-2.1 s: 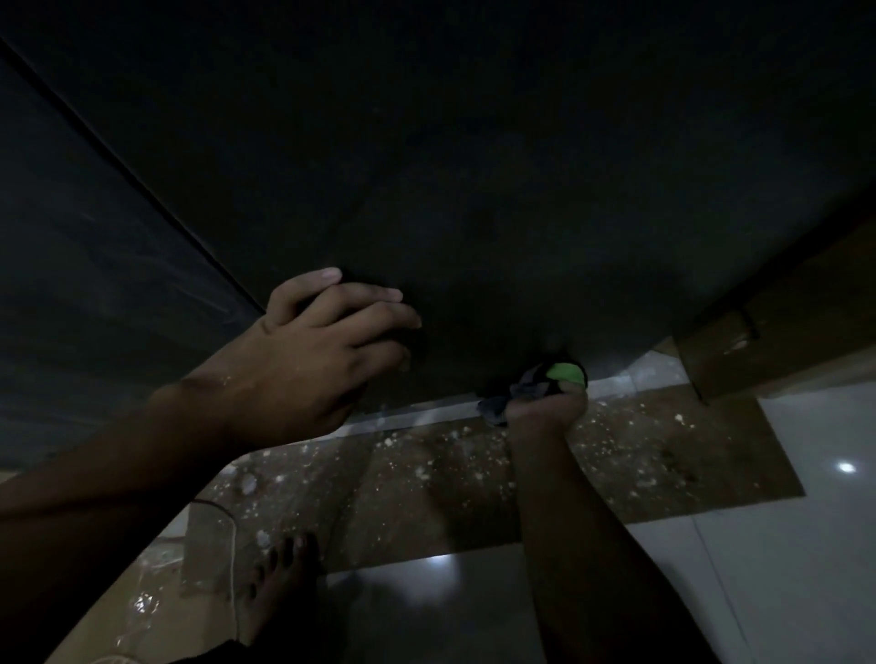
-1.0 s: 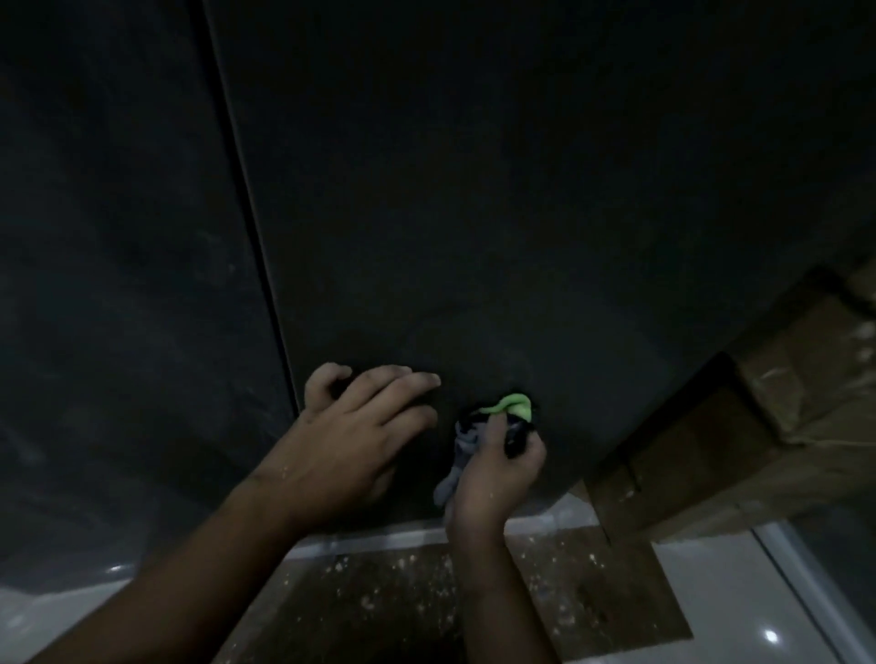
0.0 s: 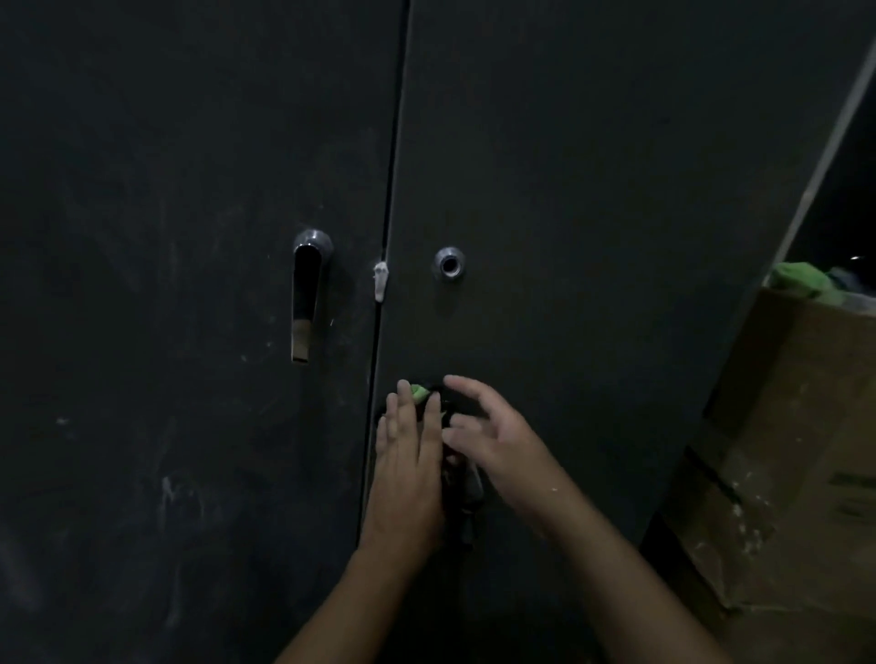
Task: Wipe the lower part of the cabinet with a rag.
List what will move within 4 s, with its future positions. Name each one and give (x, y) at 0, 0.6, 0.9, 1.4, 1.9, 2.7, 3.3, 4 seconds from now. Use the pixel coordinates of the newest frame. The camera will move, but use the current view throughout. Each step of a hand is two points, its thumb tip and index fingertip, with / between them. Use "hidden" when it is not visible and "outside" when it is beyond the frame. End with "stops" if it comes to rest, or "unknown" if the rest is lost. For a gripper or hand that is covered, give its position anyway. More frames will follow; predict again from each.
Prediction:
green and gray rag: (441, 445) (506, 421) (490, 486) (422, 513) (414, 609) (452, 606) (492, 585) (535, 585)
left hand: (458, 479)/(430, 397) (522, 408)/(530, 340) (499, 470)/(526, 438) (411, 476)/(431, 456) (411, 599)/(443, 585) (439, 607)/(480, 578) (465, 574)/(524, 537) (512, 582)/(558, 550)
right hand: (444, 434)/(435, 383) (573, 328)/(582, 261) (561, 361)/(570, 302) (509, 492)/(533, 438) (486, 532)/(506, 481) (516, 530)/(522, 486) (577, 514)/(627, 482) (599, 517)/(636, 488)

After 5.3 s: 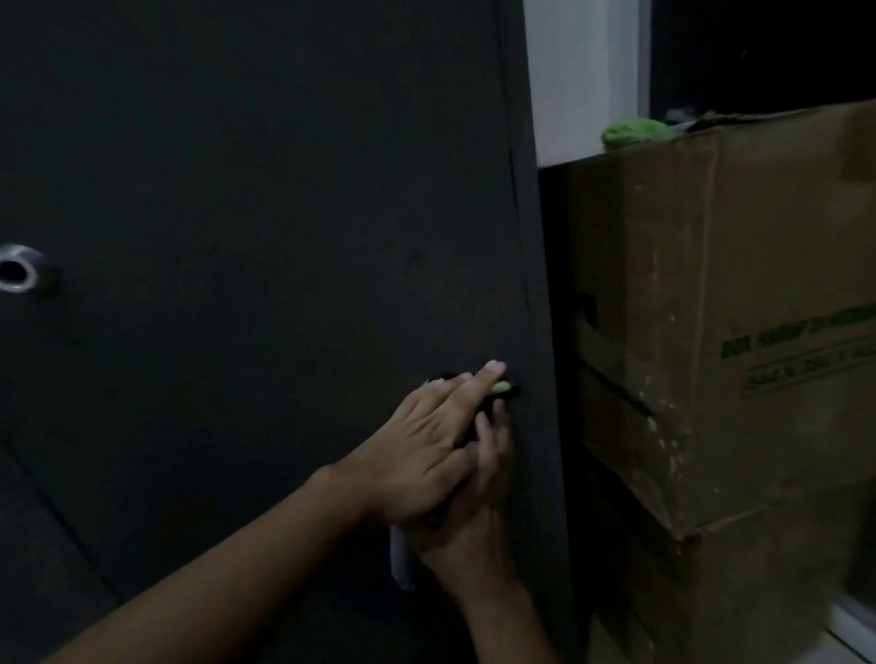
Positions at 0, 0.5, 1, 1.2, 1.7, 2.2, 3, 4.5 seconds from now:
green and gray rag: (452, 445) (485, 440) (515, 435) (422, 339) (249, 373) outside outside outside
left hand: (475, 439)/(498, 362) (452, 500)/(501, 455) (304, 480)/(342, 424) (180, 388)/(217, 317) outside/(50, 255) outside outside outside

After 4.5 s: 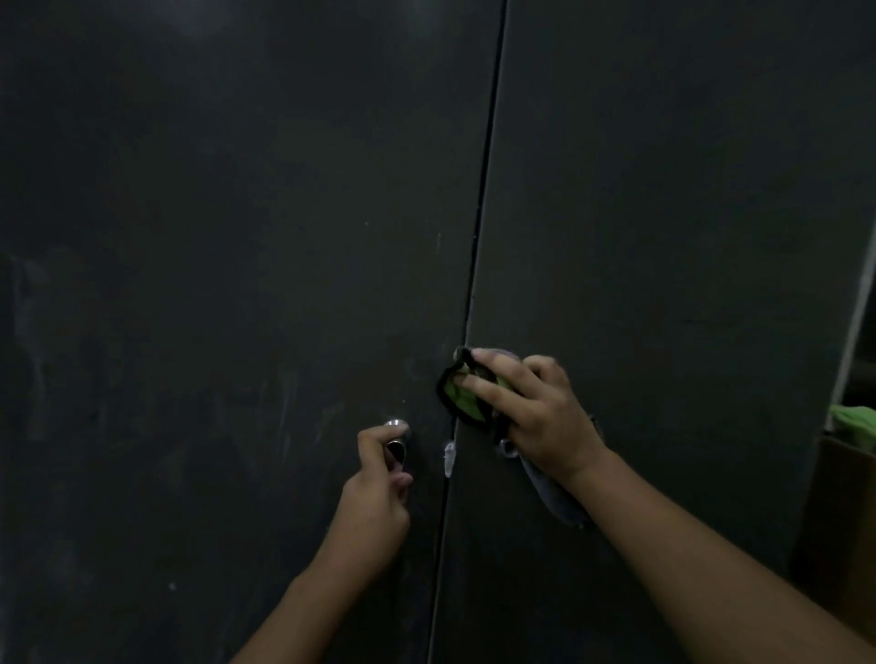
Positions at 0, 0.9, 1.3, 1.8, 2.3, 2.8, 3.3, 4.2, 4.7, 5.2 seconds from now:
green and gray rag: (490, 404) (570, 251) (601, 0) outside outside outside outside outside outside outside
left hand: (397, 479)/(408, 432) (398, 434)/(405, 422) (494, 45)/outside outside outside outside outside outside outside outside
right hand: (501, 387)/(468, 371) (563, 216)/(541, 192) outside outside outside outside outside outside outside outside

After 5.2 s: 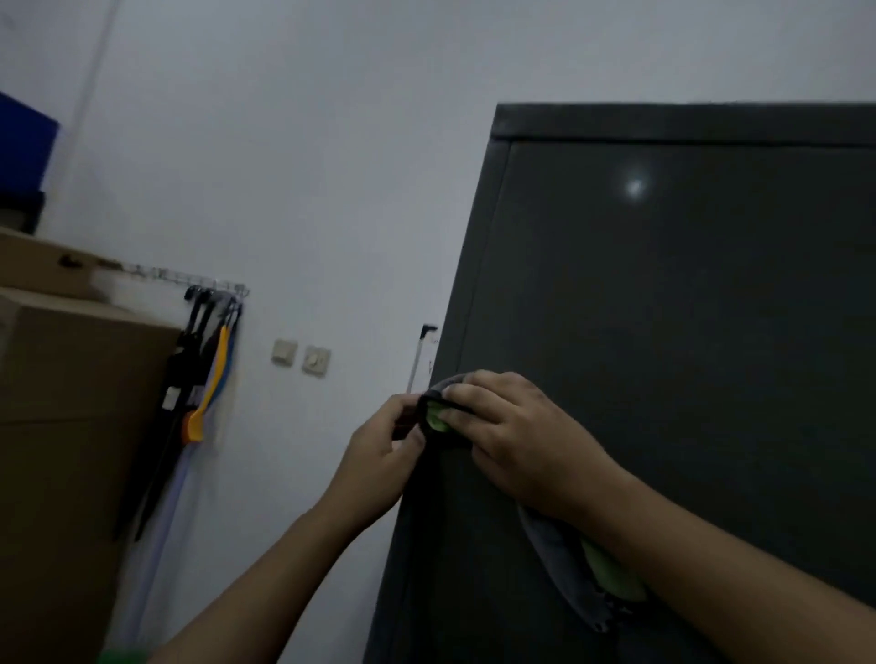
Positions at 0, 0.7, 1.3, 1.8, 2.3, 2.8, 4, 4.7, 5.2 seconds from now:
green and gray rag: (520, 486) (474, 663) outside outside outside outside outside outside outside
left hand: (424, 422)/(437, 401) (376, 605)/(388, 569) outside/(369, 651) outside outside outside outside outside outside
right hand: (476, 434)/(447, 408) (435, 605)/(404, 569) outside outside outside outside outside outside outside

